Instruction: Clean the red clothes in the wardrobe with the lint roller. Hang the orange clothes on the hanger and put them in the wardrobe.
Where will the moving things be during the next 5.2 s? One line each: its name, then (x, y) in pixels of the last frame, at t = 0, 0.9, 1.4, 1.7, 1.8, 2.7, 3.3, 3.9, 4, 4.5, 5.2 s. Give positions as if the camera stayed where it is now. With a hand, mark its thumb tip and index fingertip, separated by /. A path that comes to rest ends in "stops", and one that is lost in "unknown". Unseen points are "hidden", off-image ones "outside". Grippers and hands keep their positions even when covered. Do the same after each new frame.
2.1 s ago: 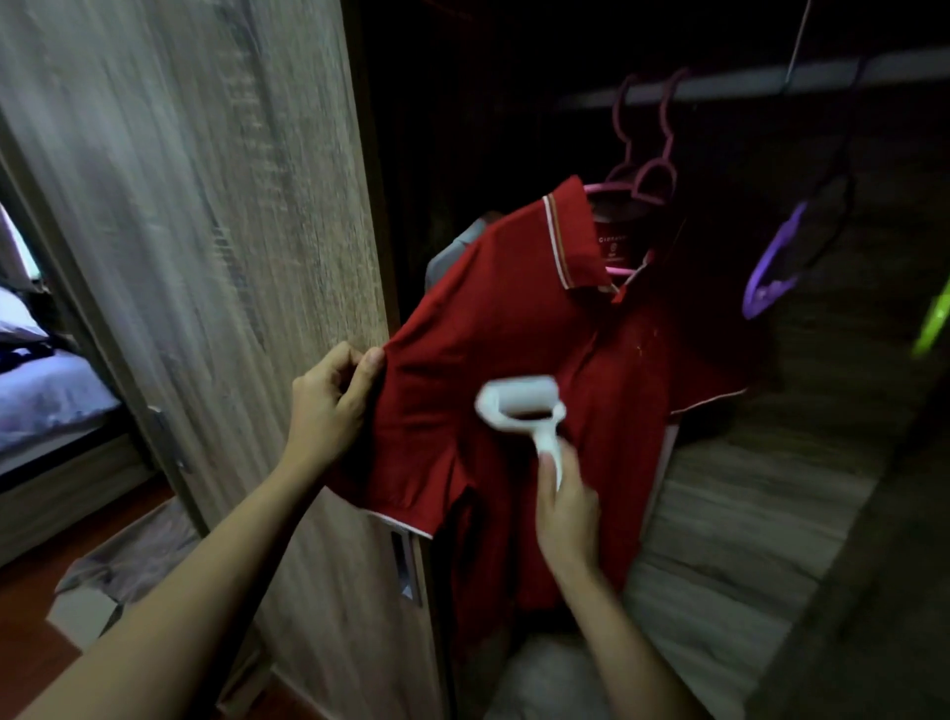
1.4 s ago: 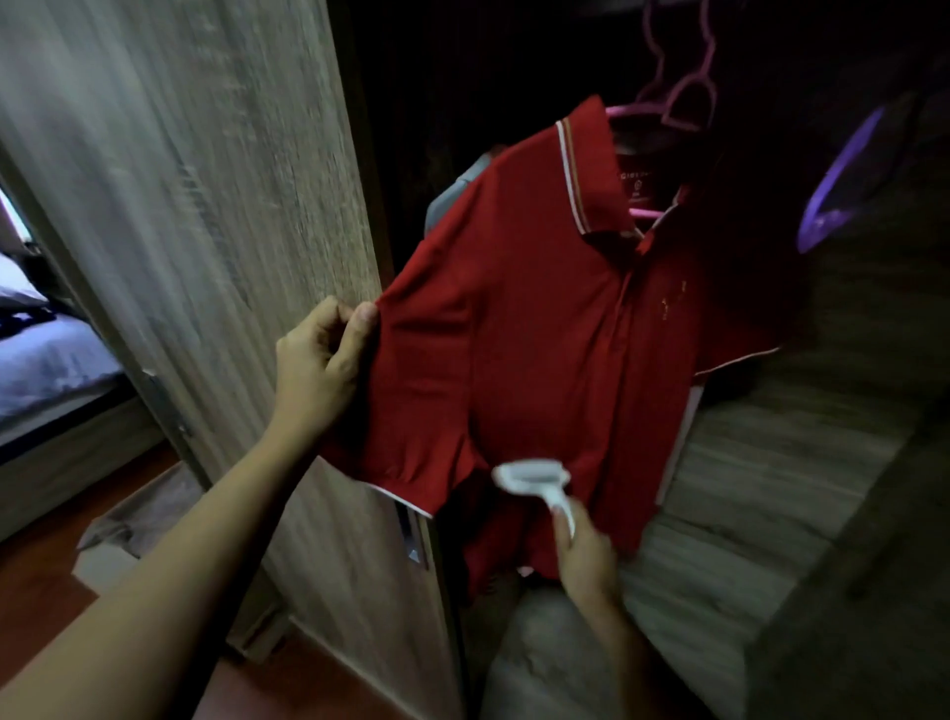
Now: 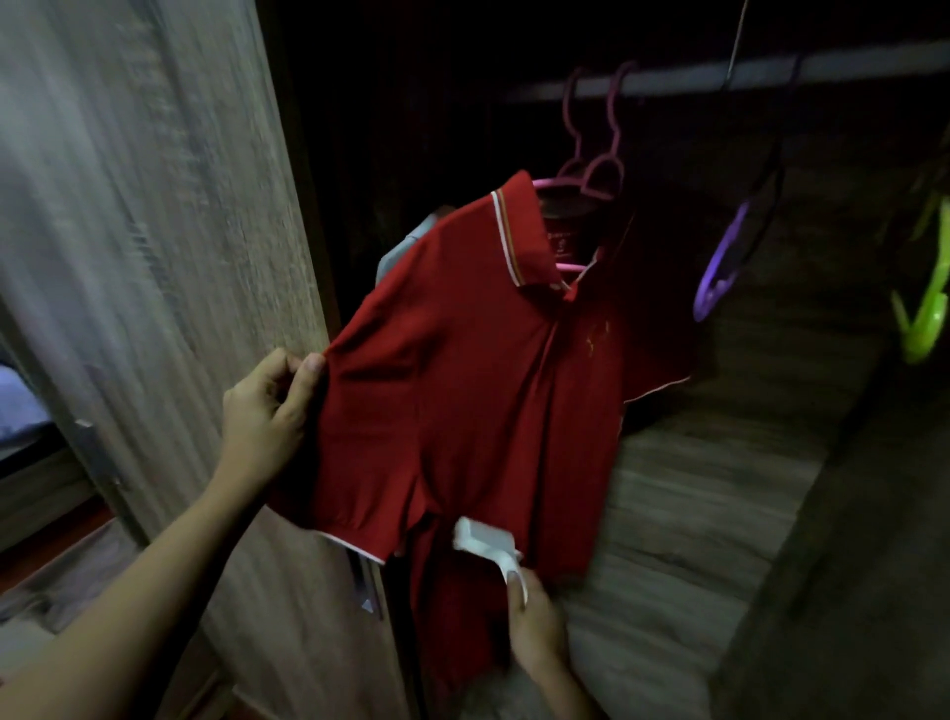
white lint roller: (490, 546) (499, 271) (504, 366) (424, 488) (459, 474) (601, 490) outside hidden hidden hidden hidden
red polo shirt with white trim: (490, 393) (477, 410) (476, 412) (486, 400) (488, 400) (524, 419) (618, 491) stops
left hand: (314, 352)/(313, 392) (316, 355)/(307, 391) (316, 357)/(305, 390) (317, 359)/(307, 390) (317, 359)/(310, 391) (465, 500)/(440, 498) outside unknown
right hand: (512, 567)/(512, 558) (523, 335)/(517, 342) (525, 411)/(519, 417) (463, 527)/(449, 532) (484, 511)/(473, 517) (639, 557)/(639, 542) unknown

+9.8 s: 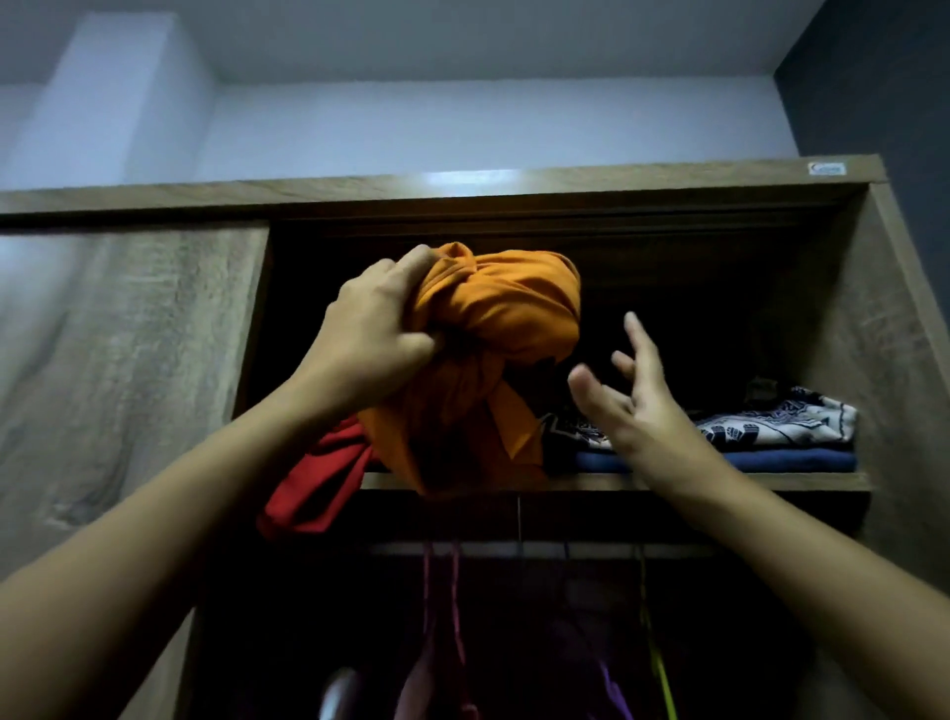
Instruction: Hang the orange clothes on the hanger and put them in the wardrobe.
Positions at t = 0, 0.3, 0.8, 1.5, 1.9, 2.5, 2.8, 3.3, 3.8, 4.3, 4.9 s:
left hand: (445, 341)/(455, 272) (433, 464)/(436, 367) (476, 708)/(483, 679) outside outside outside unknown
right hand: (585, 391)/(617, 302) (477, 363)/(558, 294) (601, 586)/(627, 473) outside outside unknown

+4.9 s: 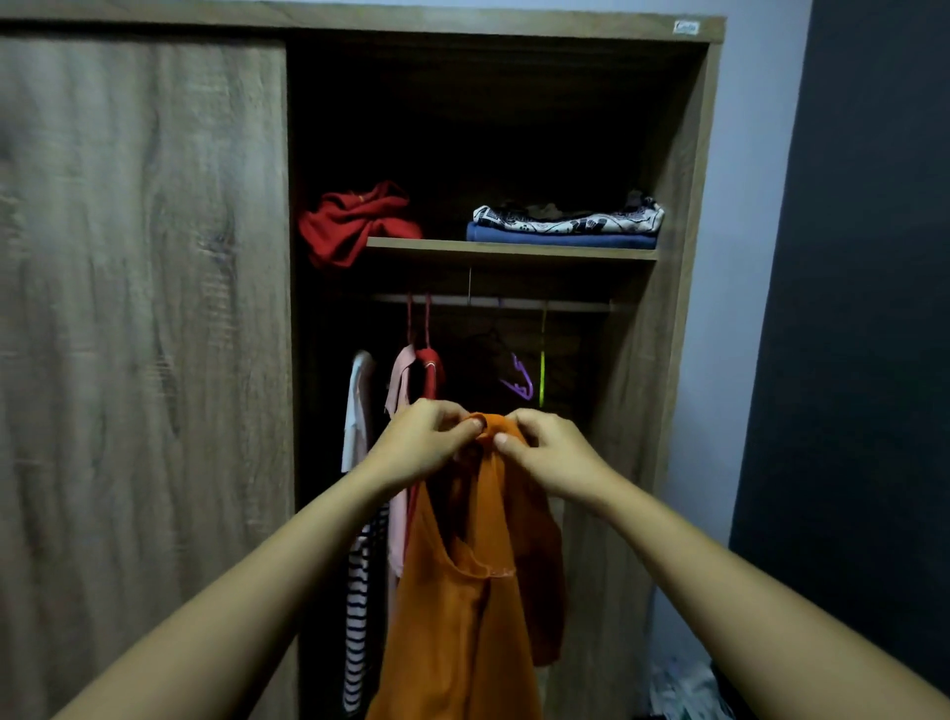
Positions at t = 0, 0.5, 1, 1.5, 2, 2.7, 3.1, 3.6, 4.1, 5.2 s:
orange T-shirt: (472, 586) (526, 561) (530, 580) (533, 601) (586, 529) (605, 495) (604, 499) (603, 524) (569, 575) (594, 623)
purple plastic hanger: (518, 376) (518, 376) (518, 376) (518, 376) (518, 376) (533, 374) (518, 360) (452, 374) (453, 460) (549, 456)
left hand: (483, 423)/(481, 443) (419, 446)/(413, 444) (425, 416)/(447, 415) (413, 430)/(445, 417) (480, 387)/(484, 376) (534, 356)/(530, 349) (520, 344)/(521, 327) (435, 383)/(431, 392) (412, 468)/(408, 474) (443, 502)/(427, 509)
right hand: (492, 433)/(489, 436) (541, 394)/(556, 391) (628, 418)/(617, 411) (624, 452)/(597, 437) (598, 402)/(591, 393) (628, 388)/(629, 366) (627, 387)/(630, 369) (607, 416)/(603, 415) (574, 449)/(559, 418) (574, 448)/(580, 445)

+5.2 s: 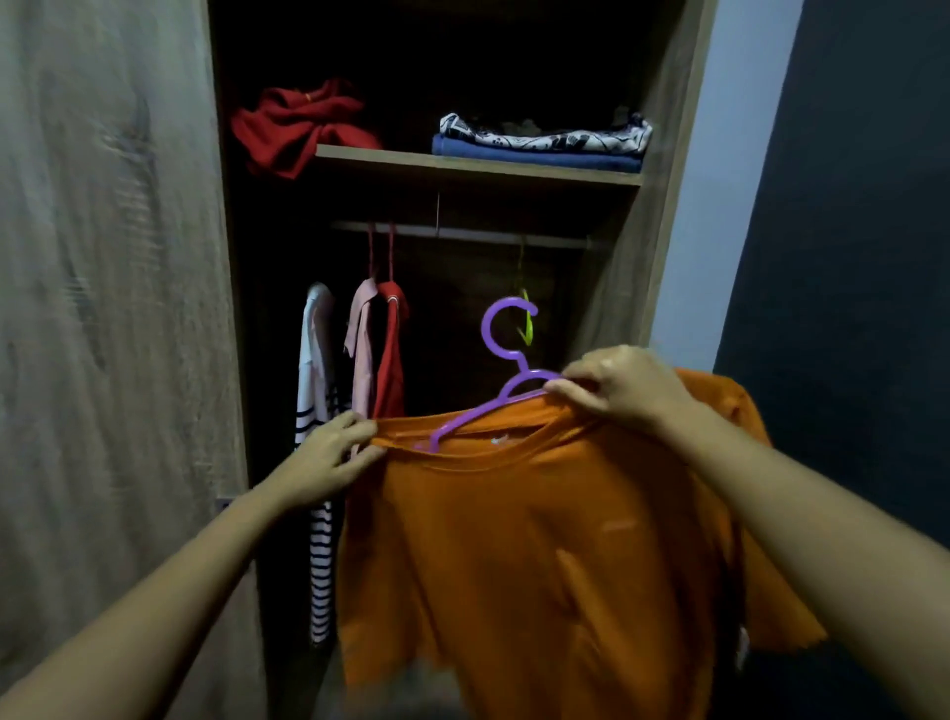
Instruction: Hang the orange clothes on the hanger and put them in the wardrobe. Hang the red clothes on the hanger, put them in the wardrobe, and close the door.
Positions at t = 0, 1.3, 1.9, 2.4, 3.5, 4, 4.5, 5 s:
red polo shirt with white trim: (390, 371) (390, 371) (390, 371) (390, 371) (402, 351) (387, 347) (381, 459) (381, 459)
orange T-shirt: (557, 557) (419, 516) (420, 500) (412, 463) (472, 364) (455, 364) (445, 457) (445, 457)
purple plastic hanger: (517, 389) (416, 334) (441, 328) (474, 315) (466, 231) (453, 230) hidden hidden
red polo shirt with yellow trim: (300, 128) (300, 128) (300, 128) (300, 128) (300, 128) (300, 128) (300, 128) (358, 115)
left hand: (401, 438)/(385, 446) (326, 348)/(322, 356) (301, 337)/(299, 357) (408, 347)/(388, 367) (414, 319)/(401, 285) (409, 292)/(402, 280) (358, 102)/(335, 57) (359, 133)/(349, 101)
right hand: (543, 380)/(550, 380) (512, 360)/(506, 378) (484, 359)/(483, 329) (445, 317)/(440, 329) (461, 259)/(456, 271) (447, 256)/(458, 258) (424, 178)/(433, 144) (420, 170)/(431, 156)

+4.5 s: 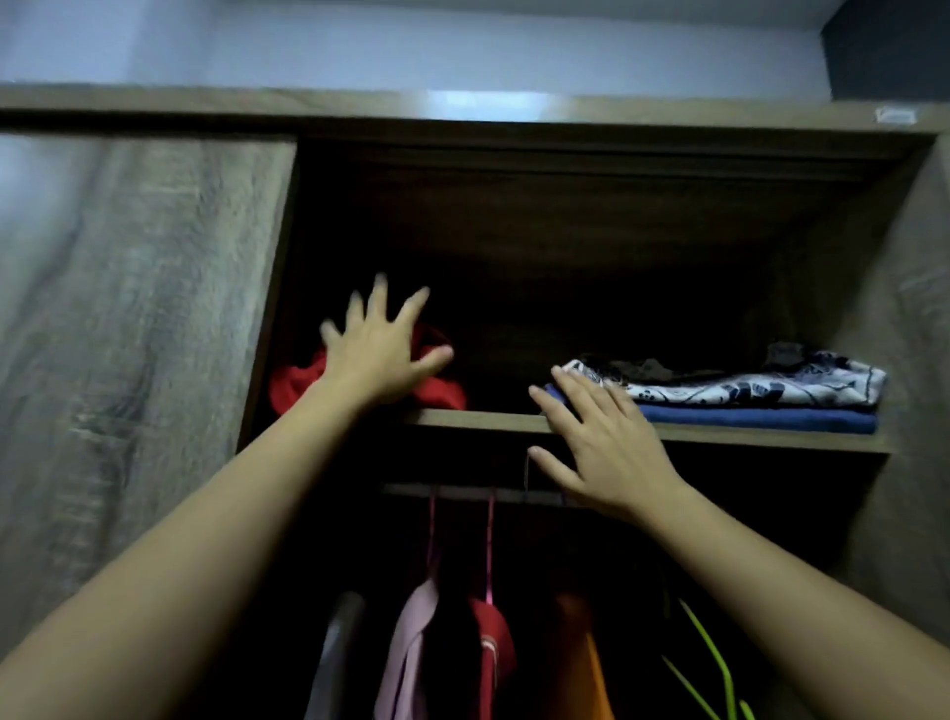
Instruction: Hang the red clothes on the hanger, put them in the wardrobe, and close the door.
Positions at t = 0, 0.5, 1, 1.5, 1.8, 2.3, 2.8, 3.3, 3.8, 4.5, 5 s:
red polo shirt with yellow trim: (364, 383) (447, 370) (544, 441) outside outside outside outside hidden hidden hidden outside
left hand: (445, 353)/(419, 305) (449, 394)/(432, 352) (518, 476)/(520, 410) outside/(584, 686) outside/(396, 596) (462, 674)/(385, 524) outside (622, 661)/(568, 621) outside/(756, 685) (553, 678)/(471, 662) outside
right hand: (535, 447)/(542, 398) (534, 439)/(539, 413) (655, 401)/(637, 370) outside outside outside outside outside/(824, 717) unknown

